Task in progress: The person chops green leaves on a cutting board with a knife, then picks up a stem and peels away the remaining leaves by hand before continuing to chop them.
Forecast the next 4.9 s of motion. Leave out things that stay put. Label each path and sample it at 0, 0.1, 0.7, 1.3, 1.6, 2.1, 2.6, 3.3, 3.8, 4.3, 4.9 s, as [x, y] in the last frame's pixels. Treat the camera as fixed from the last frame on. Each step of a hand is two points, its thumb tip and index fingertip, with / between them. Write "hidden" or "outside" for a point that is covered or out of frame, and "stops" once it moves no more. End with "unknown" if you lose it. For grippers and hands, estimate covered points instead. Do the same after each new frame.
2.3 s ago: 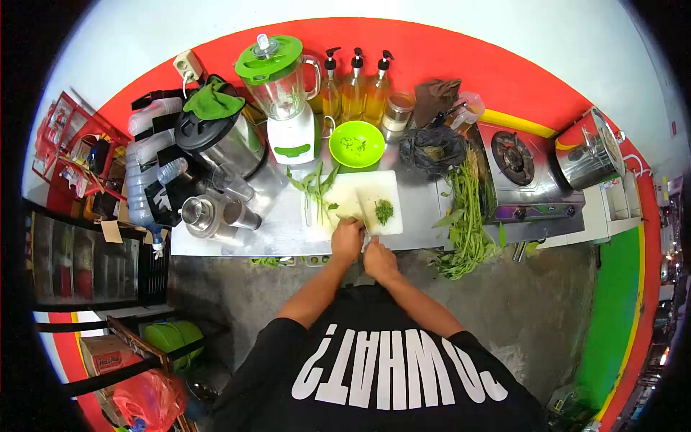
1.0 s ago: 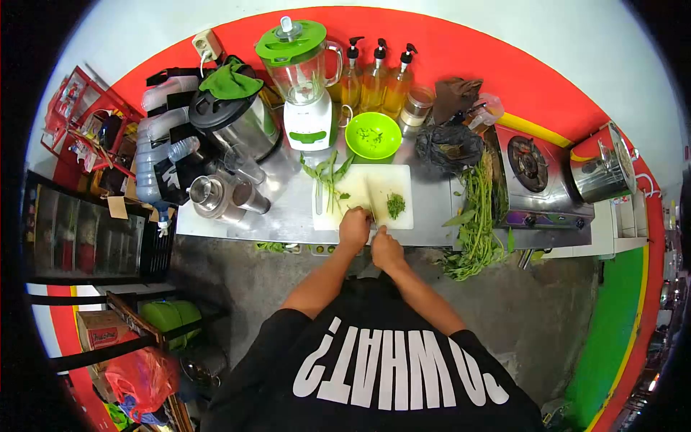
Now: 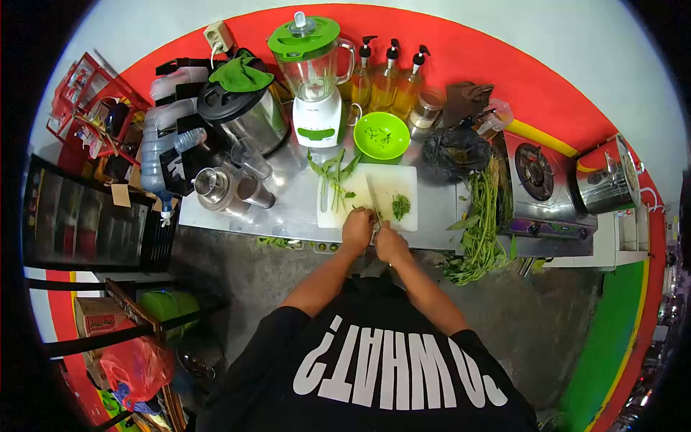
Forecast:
kitchen knife: [374, 199] [374, 202] [371, 201] [372, 200] [371, 200] [371, 203] [370, 204] [370, 200] [393, 198] [379, 207] [374, 198]
right hand: [379, 235]/[387, 228] [378, 238]/[386, 232] [381, 241]/[385, 229] [378, 236]/[385, 230] [378, 237]/[384, 229] [377, 237]/[383, 231] [377, 240]/[383, 233] [375, 235]/[383, 230] [396, 230]/[404, 227] [385, 237]/[390, 239] [376, 228]/[385, 225]

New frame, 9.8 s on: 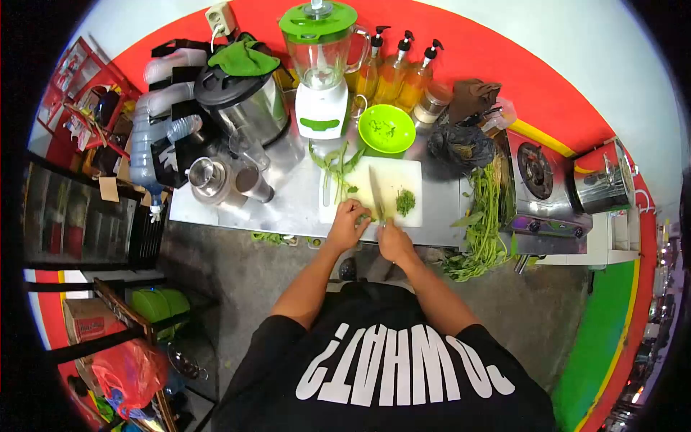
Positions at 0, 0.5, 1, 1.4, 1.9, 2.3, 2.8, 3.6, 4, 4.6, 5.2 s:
kitchen knife: [377, 194] [387, 197] [392, 202] [389, 201] [395, 199] [392, 201] [389, 198] [382, 193] stops
small bunch of green leaves: [366, 216] [368, 215] [368, 215] [360, 206] [362, 204] [379, 210] stops
left hand: [367, 219]/[368, 212] [369, 217]/[369, 210] [372, 212]/[368, 211] [361, 204]/[358, 204] [365, 199]/[364, 200] [380, 210]/[381, 199] [380, 215]/[380, 208] stops
right hand: [380, 226]/[387, 222] [390, 228]/[398, 223] [400, 231]/[406, 229] [395, 231]/[401, 227] [399, 230]/[406, 230] [401, 233]/[407, 230] [393, 229]/[401, 232] [384, 228]/[393, 224] [384, 230]/[393, 227] [387, 229]/[395, 219] [384, 233]/[392, 230]

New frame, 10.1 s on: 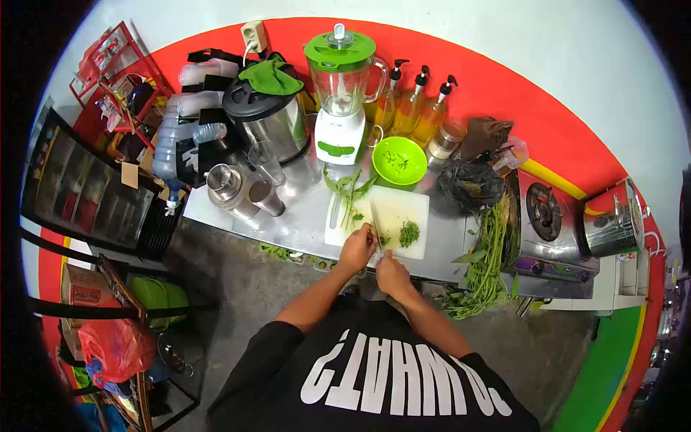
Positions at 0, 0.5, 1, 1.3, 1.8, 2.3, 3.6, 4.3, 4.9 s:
kitchen knife: [377, 226] [376, 227] [376, 227] [374, 224] [374, 224] [370, 232] [404, 237] [398, 234] [392, 238]
left hand: [375, 240]/[373, 232] [374, 239]/[371, 235] [372, 240]/[370, 230] [372, 242]/[373, 239] [370, 243]/[372, 239] [347, 237]/[349, 230] [356, 240]/[354, 238] [367, 239]/[364, 237] [359, 242]/[364, 228]
right hand: [384, 267]/[388, 256] [378, 261]/[386, 256] [380, 261]/[389, 256] [378, 262]/[387, 256] [374, 259]/[384, 254] [372, 264]/[381, 262] [405, 267]/[412, 267] [399, 265]/[406, 268] [393, 268]/[401, 271]

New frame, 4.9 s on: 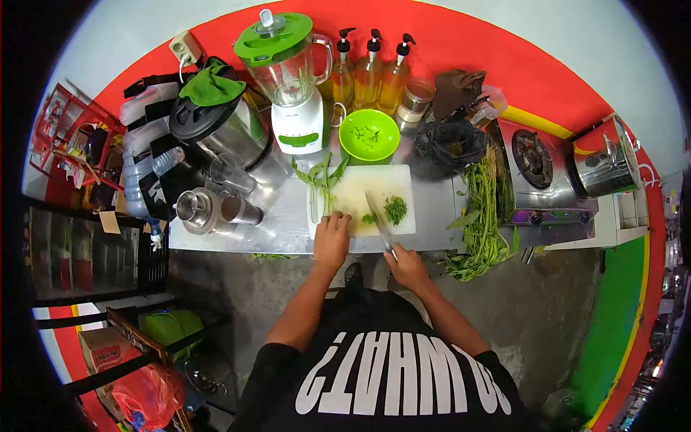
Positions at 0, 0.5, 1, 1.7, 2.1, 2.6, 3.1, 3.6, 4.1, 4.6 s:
kitchen knife: [378, 219] [374, 208] [371, 204] [370, 203] [369, 203] [367, 202] [366, 201] [367, 205] stops
left hand: [345, 231]/[347, 215] [362, 235]/[370, 216] [360, 235]/[367, 216] stops
right hand: [386, 250]/[394, 252] [380, 242]/[389, 242] [384, 239]/[386, 233] [379, 238]/[382, 234] [379, 242]/[383, 233] [380, 237]/[382, 226] [379, 240]/[383, 229] [380, 239]/[384, 236] [379, 244]/[383, 233] [377, 246]/[383, 238]

